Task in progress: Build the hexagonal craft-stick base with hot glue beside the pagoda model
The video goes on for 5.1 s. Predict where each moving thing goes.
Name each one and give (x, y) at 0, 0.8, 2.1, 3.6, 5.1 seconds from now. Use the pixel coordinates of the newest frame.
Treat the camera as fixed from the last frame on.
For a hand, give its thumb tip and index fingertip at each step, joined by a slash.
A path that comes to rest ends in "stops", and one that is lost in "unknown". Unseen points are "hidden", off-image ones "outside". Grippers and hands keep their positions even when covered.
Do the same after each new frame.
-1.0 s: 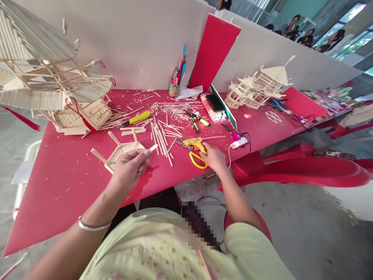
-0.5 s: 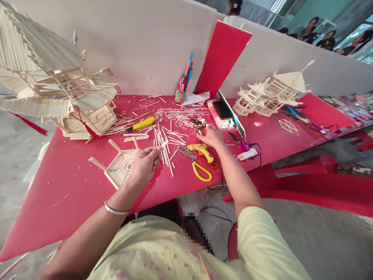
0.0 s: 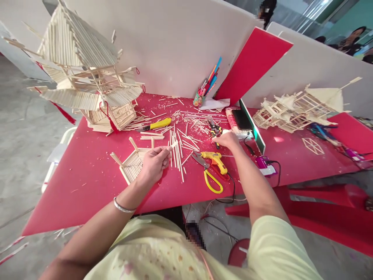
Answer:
short wooden stick piece: (174, 145) (149, 164) (149, 185) (139, 193) (149, 181)
black and yellow cutting pliers: (216, 131) hidden (156, 203) (167, 195) (178, 181)
left hand: (173, 148)/(170, 152) (147, 169)/(146, 171) (146, 192)/(142, 199) (137, 198)/(135, 198) (150, 186)/(149, 178)

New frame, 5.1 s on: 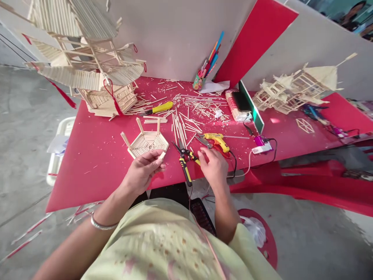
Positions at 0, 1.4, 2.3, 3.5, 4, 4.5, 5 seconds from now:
short wooden stick piece: (162, 156) (167, 151) (170, 150) (156, 167) (161, 170) (170, 174) (169, 176)
scissors with yellow and red handles: (207, 145) (211, 149) hidden (168, 194) (171, 196) (177, 198) (179, 200)
left hand: (164, 160)/(161, 155) (171, 150)/(168, 153) (174, 150)/(172, 154) (159, 167)/(159, 172) (164, 170)/(163, 176) (173, 174)/(170, 179) (173, 175)/(169, 182)
right hand: (202, 153)/(201, 149) (216, 156)/(215, 146) unknown

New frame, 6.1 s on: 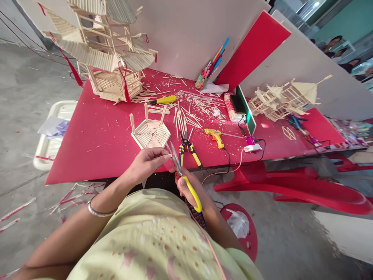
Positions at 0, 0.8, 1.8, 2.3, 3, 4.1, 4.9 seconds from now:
short wooden stick piece: (170, 156) (169, 151) (170, 153) (170, 153) (167, 155) (164, 156) (162, 157)
scissors with yellow and red handles: (182, 175) hidden (175, 174) (176, 174) (175, 173) (175, 175) (173, 176)
left hand: (172, 155)/(170, 160) (170, 151)/(169, 158) (170, 156)/(166, 165) (171, 155)/(167, 165) (170, 154)/(165, 164) (166, 155)/(162, 164) (163, 156)/(158, 166)

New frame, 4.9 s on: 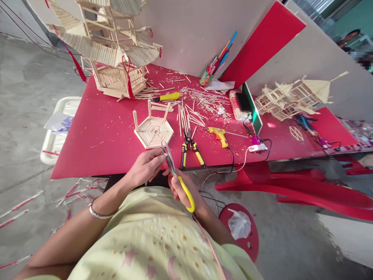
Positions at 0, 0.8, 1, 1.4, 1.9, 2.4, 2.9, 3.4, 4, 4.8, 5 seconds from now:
short wooden stick piece: (165, 156) (164, 157) (163, 156) (152, 152) (152, 154) (159, 151) (153, 147) (148, 143) (147, 143) (146, 143) (139, 134)
scissors with yellow and red handles: (176, 174) (184, 156) (185, 152) (167, 155) (168, 155) (182, 153) (166, 160) (162, 162) (157, 160) (183, 141) (198, 113)
left hand: (166, 154)/(160, 164) (167, 157)/(160, 168) (164, 155)/(162, 165) (155, 150)/(155, 158) (154, 150)/(154, 159) (159, 150)/(158, 157) (153, 143)/(156, 150) (148, 140)/(151, 146) (148, 142)/(150, 149) (148, 141)/(151, 144) (143, 136)/(143, 142)
right hand: (172, 176)/(164, 177) (171, 155)/(178, 145) (173, 154)/(179, 144) (173, 163)/(172, 146) (175, 163)/(172, 147) (179, 152)/(183, 142) (160, 164)/(164, 153) (156, 166)/(159, 159) (150, 165)/(153, 165) (178, 140)/(179, 140) (193, 118)/(199, 116)

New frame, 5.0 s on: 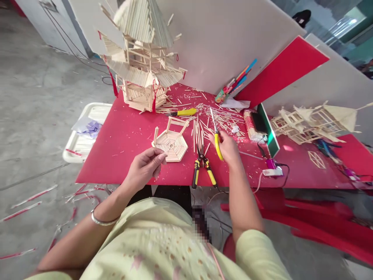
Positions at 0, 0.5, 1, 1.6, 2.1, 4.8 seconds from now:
short wooden stick piece: (160, 151) (129, 126) (131, 124) (133, 121) (131, 113) (130, 109)
scissors with yellow and red handles: (217, 136) (209, 124) (196, 115) stops
yellow hot glue gun: (231, 153) (231, 153) (231, 153) (240, 145) (185, 86) hidden
left hand: (164, 154)/(162, 158) (130, 122)/(128, 131) unknown
right hand: (209, 137)/(214, 134) (207, 126)/(211, 120) (243, 156)/(241, 154) (235, 153)/(238, 149) (177, 99)/(188, 92) unknown

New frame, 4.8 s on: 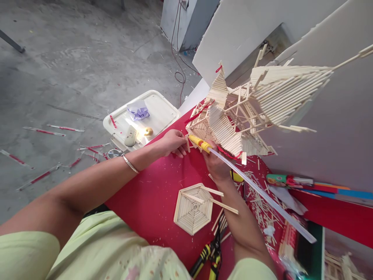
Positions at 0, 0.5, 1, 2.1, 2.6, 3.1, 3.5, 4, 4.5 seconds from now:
yellow hot glue gun: hidden (205, 148) hidden (206, 150) (209, 152) (210, 153) stops

